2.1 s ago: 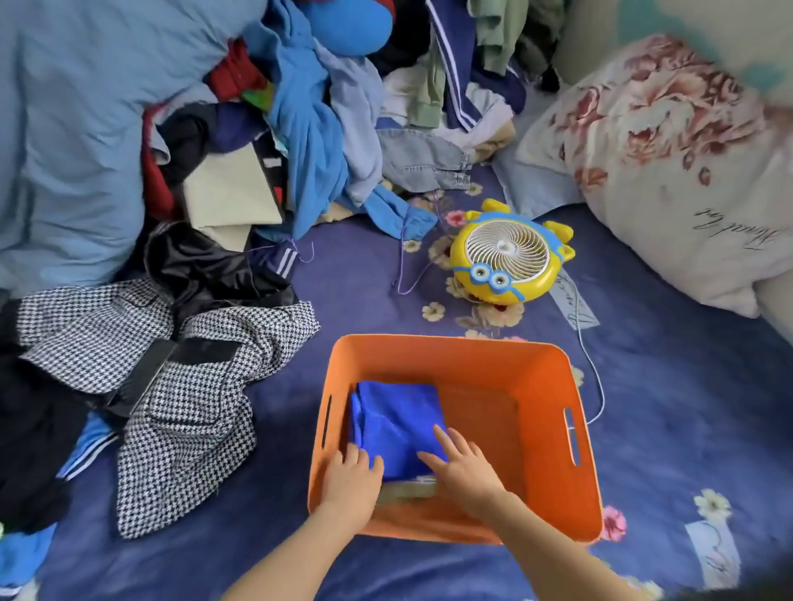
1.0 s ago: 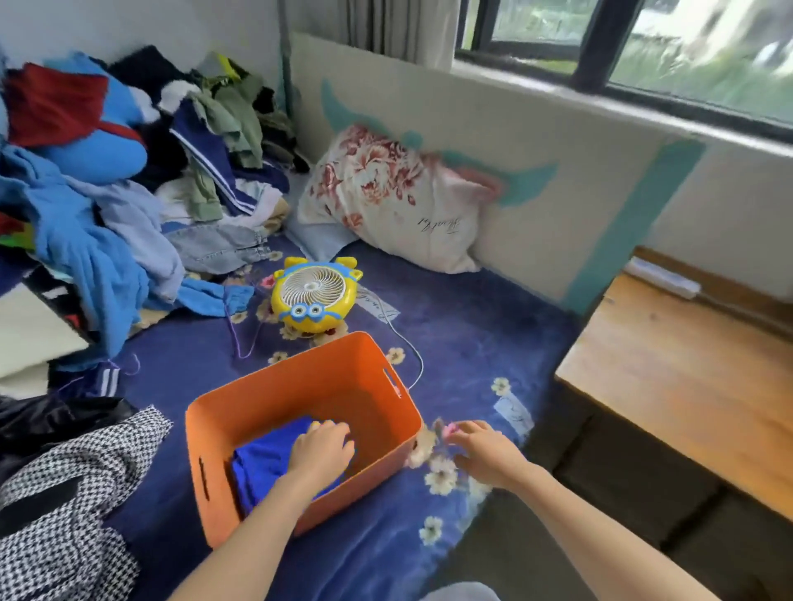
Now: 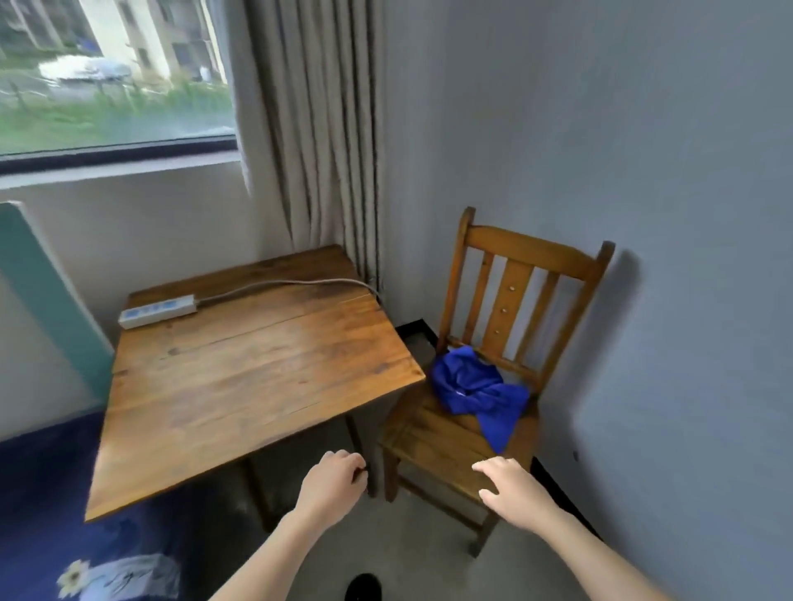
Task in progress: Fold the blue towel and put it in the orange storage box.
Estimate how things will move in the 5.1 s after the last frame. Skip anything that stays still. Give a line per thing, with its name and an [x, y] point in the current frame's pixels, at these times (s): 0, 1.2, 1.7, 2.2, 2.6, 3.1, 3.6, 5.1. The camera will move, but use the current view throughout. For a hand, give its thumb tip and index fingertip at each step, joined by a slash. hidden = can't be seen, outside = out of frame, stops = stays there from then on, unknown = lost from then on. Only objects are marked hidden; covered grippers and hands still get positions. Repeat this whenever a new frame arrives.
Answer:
blue towel: [481, 394] [481, 394] [481, 394] [474, 399] [494, 406] [533, 354] [535, 276] [512, 313]
left hand: [364, 463]/[368, 460] [480, 382]/[479, 374] [471, 388]/[466, 374] [455, 437]/[453, 422] [464, 410]/[461, 409] [488, 338]/[490, 339] [529, 259]/[515, 251] [519, 248]/[524, 247]
right hand: [479, 485]/[468, 459] [559, 399]/[549, 387] [518, 403]/[510, 390] [499, 433]/[493, 408] [534, 456]/[533, 437] [583, 324]/[573, 322] [560, 209]/[552, 209] [536, 264]/[539, 271]

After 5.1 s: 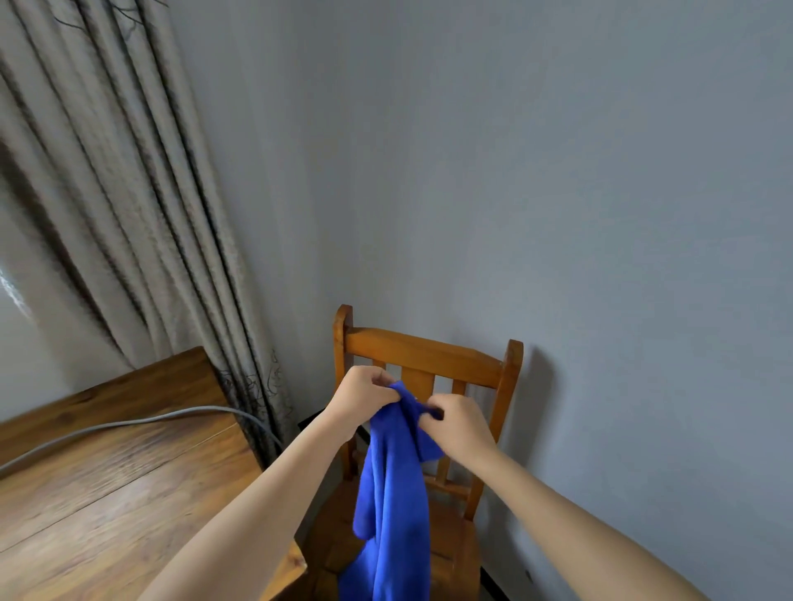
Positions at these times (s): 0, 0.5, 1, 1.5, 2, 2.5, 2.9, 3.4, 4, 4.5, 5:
blue towel: [396, 496] [411, 430] [408, 429] [398, 452] outside [378, 570] [356, 582] [376, 554] [338, 583] [355, 508] [384, 418]
left hand: [393, 389]/[399, 391] [392, 412]/[384, 402] [362, 444]/[366, 443] [342, 477]/[347, 475] [361, 522]/[370, 518] outside [317, 586]/[328, 570] [319, 556]/[320, 549] [347, 502]/[346, 484] [299, 507]/[296, 495] [298, 358]/[301, 347]
right hand: [420, 411]/[424, 425] [454, 299]/[458, 312] [493, 259]/[491, 272] [450, 319]/[441, 327] [379, 541]/[360, 517] [417, 453]/[412, 454] [424, 511]/[410, 496] [368, 513]/[363, 521] [352, 474]/[347, 470] [427, 357]/[423, 358] [493, 276]/[491, 279]

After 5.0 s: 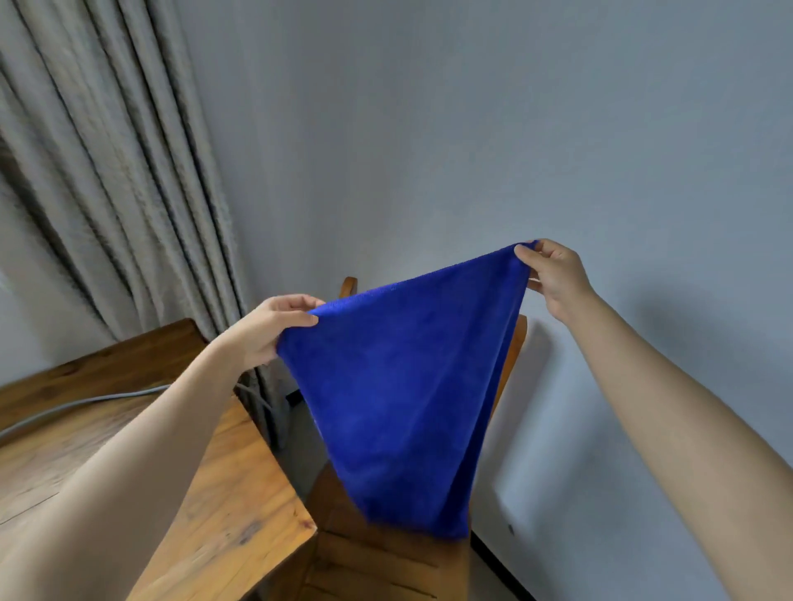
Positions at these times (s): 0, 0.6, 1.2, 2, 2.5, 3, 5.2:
blue towel: [409, 384] [405, 364] outside [415, 586] [405, 562] [398, 569] [449, 473]
left hand: [325, 326]/[328, 315] [292, 291]/[289, 278] outside/[283, 572] [327, 562]/[325, 550] [334, 514]/[323, 504] [326, 516]/[319, 521] unknown
right hand: [515, 248]/[515, 250] [564, 278]/[568, 282] [574, 543]/[575, 554] [517, 565]/[517, 572] [481, 531]/[485, 541] [453, 520]/[463, 526] [563, 452]/[551, 440]

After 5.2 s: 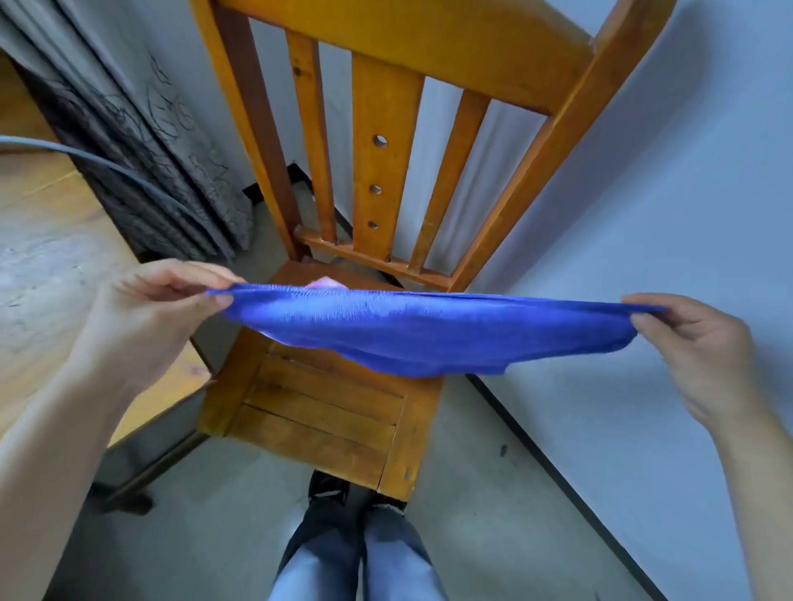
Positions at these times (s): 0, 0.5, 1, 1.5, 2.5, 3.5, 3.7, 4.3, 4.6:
blue towel: [415, 328] [397, 404] [361, 431] [358, 388] [354, 428] [374, 349] [376, 370] [357, 396] [336, 398]
right hand: [627, 314]/[624, 301] [611, 393]/[610, 390] [519, 360]/[513, 353] [490, 336]/[481, 331] [443, 469]/[435, 463] [506, 337]/[511, 330] [484, 381]/[487, 373] [415, 387]/[417, 353] [312, 428]/[311, 400]

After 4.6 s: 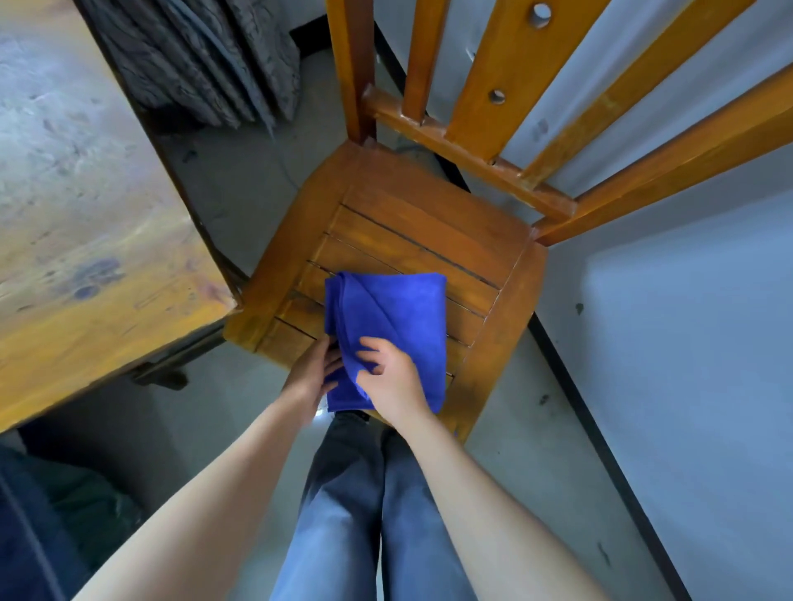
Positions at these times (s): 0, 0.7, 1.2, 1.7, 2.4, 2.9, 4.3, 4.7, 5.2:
blue towel: [390, 335] [381, 338] [389, 345] [415, 363] hidden hidden hidden outside outside
left hand: [331, 335]/[348, 332] [357, 455]/[368, 372] [339, 416]/[359, 381] [342, 450]/[367, 384] unknown
right hand: [360, 369]/[360, 332] [424, 438]/[407, 380] [430, 404]/[413, 387] [500, 396]/[464, 379] unknown

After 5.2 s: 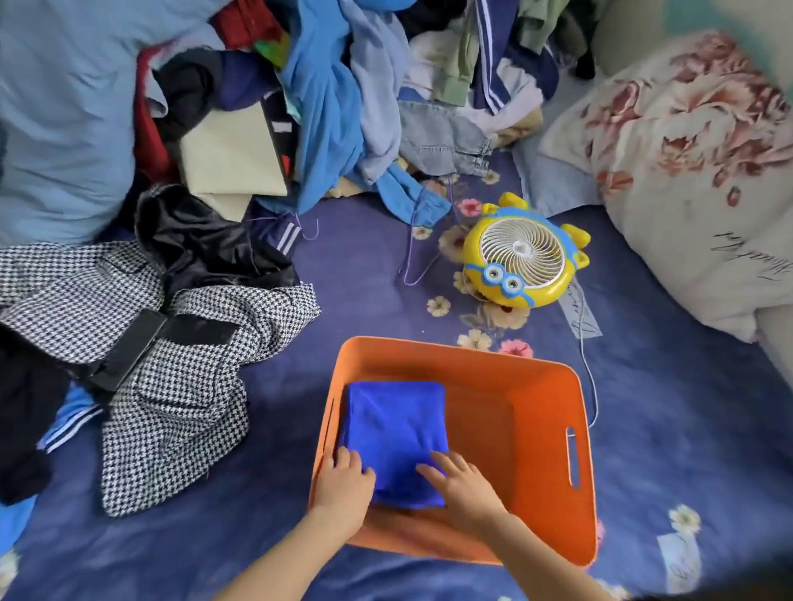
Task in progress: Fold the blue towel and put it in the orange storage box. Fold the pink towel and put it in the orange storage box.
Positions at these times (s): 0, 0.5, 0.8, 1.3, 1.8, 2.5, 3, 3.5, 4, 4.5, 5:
blue towel: [396, 440] [399, 444] [412, 445] [412, 445] [412, 445] hidden hidden hidden hidden hidden hidden
left hand: [350, 519]/[361, 485] [379, 448]/[383, 413] [384, 451]/[383, 420] [375, 492]/[370, 461] outside unknown
right hand: [425, 512]/[420, 457] [425, 495]/[411, 468] [463, 464]/[449, 437] [517, 468]/[491, 427] outside unknown

